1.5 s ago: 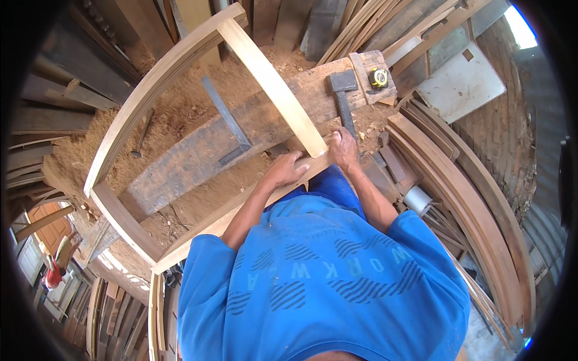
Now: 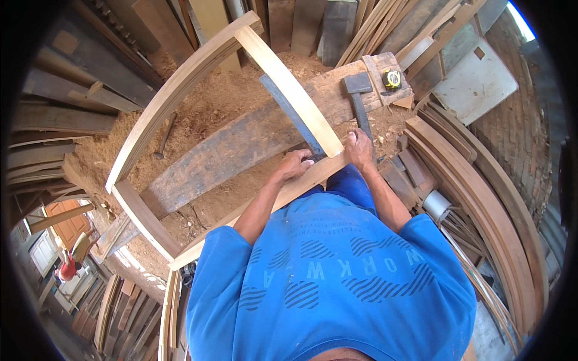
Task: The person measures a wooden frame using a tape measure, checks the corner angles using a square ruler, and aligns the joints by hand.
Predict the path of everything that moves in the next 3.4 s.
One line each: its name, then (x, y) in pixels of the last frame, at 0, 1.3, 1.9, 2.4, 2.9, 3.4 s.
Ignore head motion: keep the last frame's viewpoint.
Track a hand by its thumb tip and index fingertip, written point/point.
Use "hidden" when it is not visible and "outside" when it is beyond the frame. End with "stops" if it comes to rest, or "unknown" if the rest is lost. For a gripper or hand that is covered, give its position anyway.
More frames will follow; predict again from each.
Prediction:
metal try square with black handle: (296, 121) (296, 120) (260, 131) (278, 130) (286, 129) (279, 129)
dark square-headed mallet: (359, 101) (359, 101) (355, 105) (448, 112) (384, 157) (397, 171)
left hand: (311, 163)/(310, 159) (311, 161)/(309, 155) (297, 157)/(289, 153) (298, 153)/(286, 158) (308, 155)/(294, 159) (298, 161)/(294, 160)
right hand: (352, 133)/(351, 132) (350, 130)/(350, 128) (354, 132)/(361, 128) (429, 146)/(434, 140) (403, 156)/(405, 158) (389, 175)/(389, 176)

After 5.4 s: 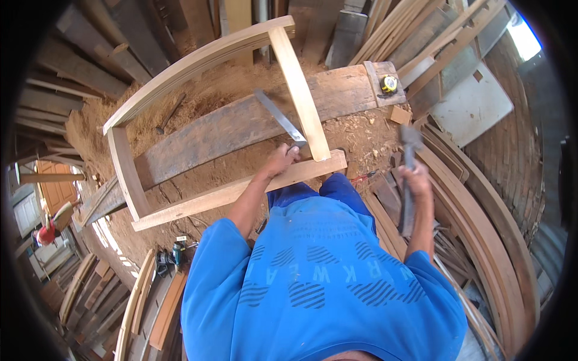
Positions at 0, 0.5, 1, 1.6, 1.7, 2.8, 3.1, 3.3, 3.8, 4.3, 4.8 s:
light wooden frame: (219, 129) (226, 124) (223, 128) (223, 123) (223, 123) (223, 123) (223, 123) (223, 123) (223, 123) (223, 123) (234, 112)
metal try square with black handle: (283, 120) (286, 113) (281, 118) (277, 129) (283, 129) (300, 124) (300, 122) (268, 111) (244, 156) (188, 136) (150, 174)
dark square-headed mallet: (409, 162) (529, 180) (366, 192) (364, 192) (361, 195) (367, 199) (374, 158) (365, 113) (343, 106) (324, 106) (324, 106)
left hand: (297, 149)/(294, 154) (318, 141)/(312, 141) (312, 147)/(306, 146) (282, 165)/(276, 163) (282, 168)/(280, 167) (299, 165)/(297, 162) (299, 162)/(297, 159) (290, 152)/(287, 147) (263, 159)/(254, 152) (195, 179)/(178, 175) (151, 210)/(156, 219)
right hand: (409, 167)/(412, 165) (542, 159)/(538, 160) (358, 201)/(358, 198) (356, 197)/(358, 198) (353, 201)/(353, 203) (358, 199)/(359, 202) (366, 162)/(370, 164) (357, 127)/(364, 121) (330, 109)/(335, 100) (199, 170)/(207, 172) (163, 200)/(165, 196)

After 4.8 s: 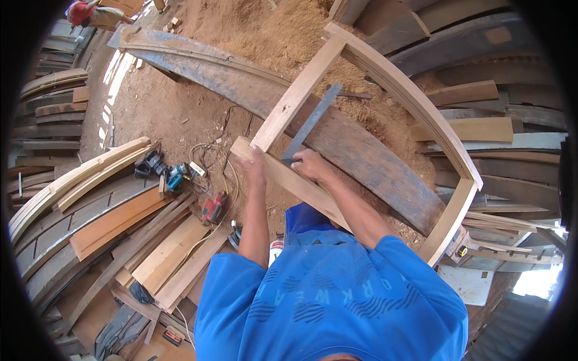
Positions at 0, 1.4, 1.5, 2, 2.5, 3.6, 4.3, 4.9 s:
light wooden frame: (361, 140) (368, 141) (368, 141) (367, 144) (356, 145) (354, 147) (363, 121) (363, 2)
metal try square with black handle: (309, 126) (298, 120) (298, 119) (352, 116) (461, 133) (450, 116) (528, 153) hidden
left hand: (255, 147)/(237, 155) (258, 150)/(242, 152) (258, 150)/(242, 152) (256, 149)/(241, 152) (317, 194)/(309, 191) (320, 201)/(311, 198) (293, 206)/(302, 186) (148, 149)/(162, 78)
right hand: (295, 165)/(295, 160) (281, 160)/(284, 158) (281, 160)/(284, 159) (331, 159)/(331, 150) (432, 146)/(434, 140) (438, 130)/(451, 116) (473, 128)/(487, 114) unknown

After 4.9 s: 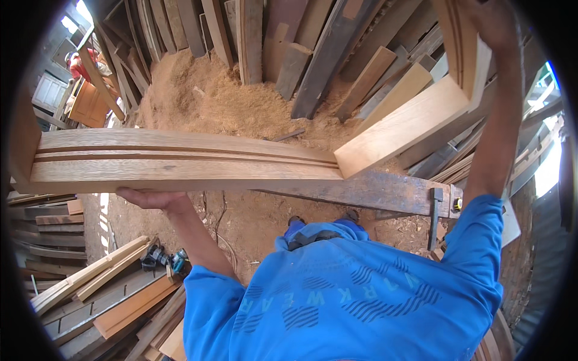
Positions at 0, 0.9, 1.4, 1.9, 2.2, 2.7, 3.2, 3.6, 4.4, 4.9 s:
light wooden frame: (248, 63) (230, 68) (284, 132) (319, 175) (315, 185) (313, 188) (309, 184) (314, 180) stops
metal try square with black handle: (492, 18) (474, 41) (397, 44) (371, 108) (364, 119) (363, 114) (303, 156) (250, 174) (245, 174) (259, 166)
left hand: (132, 194)/(132, 163) (183, 209)/(190, 183) (253, 226)/(265, 209) (284, 236)/(297, 226) (288, 235)/(300, 226) (234, 228)/(242, 218) (222, 211)/(227, 209) (228, 210)/(233, 207) (229, 211)/(231, 208) (243, 195)/(254, 186)
right hand: (452, 14)/outside (444, 42)/(465, 29) (389, 74)/(402, 52) (368, 126)/(373, 112) (365, 134)/(367, 120) (368, 128)/(370, 123) (297, 186)/(296, 183) (248, 207)/(247, 204) (241, 205)/(241, 203) (257, 195)/(257, 190)

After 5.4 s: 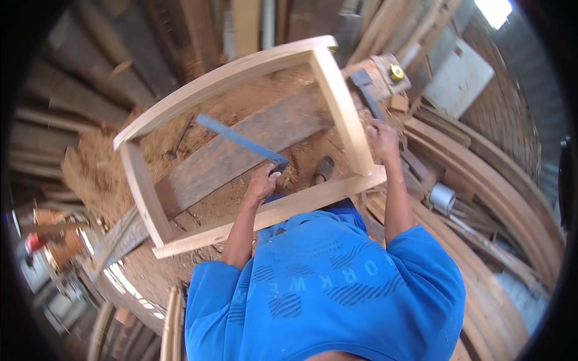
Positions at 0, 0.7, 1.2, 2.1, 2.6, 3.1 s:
light wooden frame: (248, 144) (249, 140) (253, 140) (263, 140) (267, 135) (262, 136)
metal try square with black handle: (244, 143) (333, 142) (334, 141) (260, 109) (258, 114) (258, 114)
left hand: (277, 172)/(275, 167) (339, 183)/(335, 180) (340, 182)/(338, 178) (284, 145)/(280, 133) (341, 153)/(349, 160) (340, 154)/(347, 161)
right hand: (366, 129)/(367, 124) (375, 169)/(370, 170) (376, 169)/(371, 169) (399, 134)/(402, 131) (389, 84)/(400, 71) (393, 84)/(397, 76)

